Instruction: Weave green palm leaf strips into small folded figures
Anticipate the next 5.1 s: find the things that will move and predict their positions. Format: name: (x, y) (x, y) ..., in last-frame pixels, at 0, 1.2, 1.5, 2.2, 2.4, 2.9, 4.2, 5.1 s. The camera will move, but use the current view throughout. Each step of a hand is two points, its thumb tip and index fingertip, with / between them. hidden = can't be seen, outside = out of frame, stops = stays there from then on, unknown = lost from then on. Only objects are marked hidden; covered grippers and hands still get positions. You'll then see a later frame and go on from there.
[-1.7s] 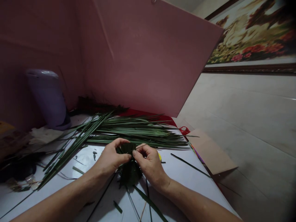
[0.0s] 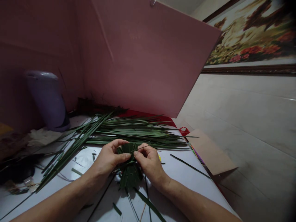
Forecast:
woven palm leaf figure: (130, 165) (129, 168) (129, 169) (129, 170) (129, 170) (130, 171) (128, 163) (133, 153)
left hand: (134, 154)/(129, 144) (133, 156)/(131, 145) (133, 158)/(132, 146) (132, 159)/(132, 147) (133, 160)/(133, 147) (134, 159)/(134, 145) (131, 151)/(128, 141) (129, 145)/(125, 150)
right hand: (136, 152)/(138, 157) (136, 152)/(138, 156) (134, 153)/(138, 156) (134, 156)/(137, 156) (134, 156)/(138, 157) (135, 151)/(139, 158) (133, 151)/(136, 154) (140, 143)/(142, 148)

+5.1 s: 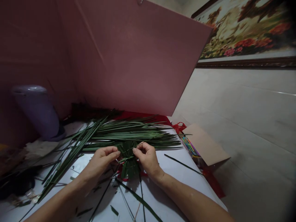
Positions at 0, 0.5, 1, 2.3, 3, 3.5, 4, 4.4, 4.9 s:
woven palm leaf figure: (128, 159) (129, 161) (130, 163) (131, 164) (131, 163) (131, 164) (101, 134) (87, 131) (85, 129)
thin palm leaf strip: (127, 203) (127, 203) (127, 203) (127, 203) (127, 203) (127, 203) (127, 203) (130, 210) (130, 207)
left hand: (123, 152)/(120, 157) (125, 154)/(125, 155) (125, 153)/(121, 159) (127, 154)/(124, 158) (128, 154)/(124, 158) (128, 154)/(124, 156) (96, 132)/(90, 135) (80, 128)/(72, 132) (77, 128)/(65, 131)
right hand: (134, 149)/(136, 153) (134, 150)/(136, 155) (129, 155)/(131, 155) (129, 154)/(129, 154) (130, 154)/(129, 155) (129, 154)/(129, 156) (130, 158)/(128, 158) (115, 161)/(113, 163) (138, 155)/(137, 157)

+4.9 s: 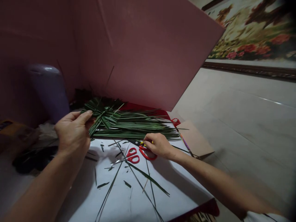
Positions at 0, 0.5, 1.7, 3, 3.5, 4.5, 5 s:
woven palm leaf figure: (102, 115) (105, 115) (108, 115) (130, 139) stops
thin palm leaf strip: (139, 182) (138, 181) hidden (128, 143) (128, 142) (128, 144) (128, 145)
left hand: (94, 113)/(84, 114) (97, 116)/(89, 116) (100, 116)/(93, 117) (128, 132)/(123, 137) (129, 133)/(123, 137) (130, 135)/(126, 134) (129, 134)/(125, 137)
right hand: (145, 142)/(144, 144) (138, 163)/(134, 162) (201, 163)/(196, 162) (135, 141)/(132, 143) (135, 141)/(131, 143) (135, 144)/(130, 144) (135, 145)/(129, 144)

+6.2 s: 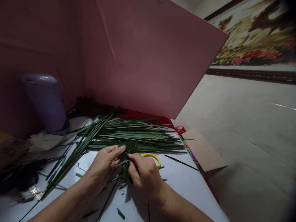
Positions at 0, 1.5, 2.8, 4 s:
woven palm leaf figure: (128, 157) (127, 158) (128, 164) (129, 163)
left hand: (127, 147)/(121, 152) (124, 145)/(119, 153) (128, 146)/(129, 154) (131, 151)/(126, 156)
right hand: (133, 162)/(126, 159) (133, 163)/(127, 159) (135, 154)/(143, 160) (137, 155)/(143, 159)

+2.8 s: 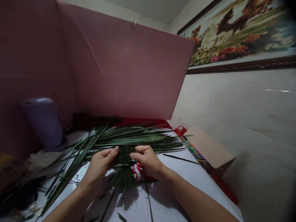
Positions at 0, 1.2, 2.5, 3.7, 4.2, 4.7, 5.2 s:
woven palm leaf figure: (123, 165) (124, 165) (131, 149) (124, 156) (122, 156) (123, 157) (123, 159)
left hand: (121, 148)/(123, 156) (125, 153)/(121, 159) (123, 150)/(123, 152) (124, 152)/(125, 155) (123, 152)/(122, 155) (126, 156)/(126, 151) (125, 155)/(125, 153)
right hand: (130, 156)/(138, 160) (132, 156)/(138, 158) (139, 143)/(148, 149) (130, 154)/(128, 153) (144, 139)/(133, 148) (134, 155)/(138, 158) (135, 154)/(138, 156)

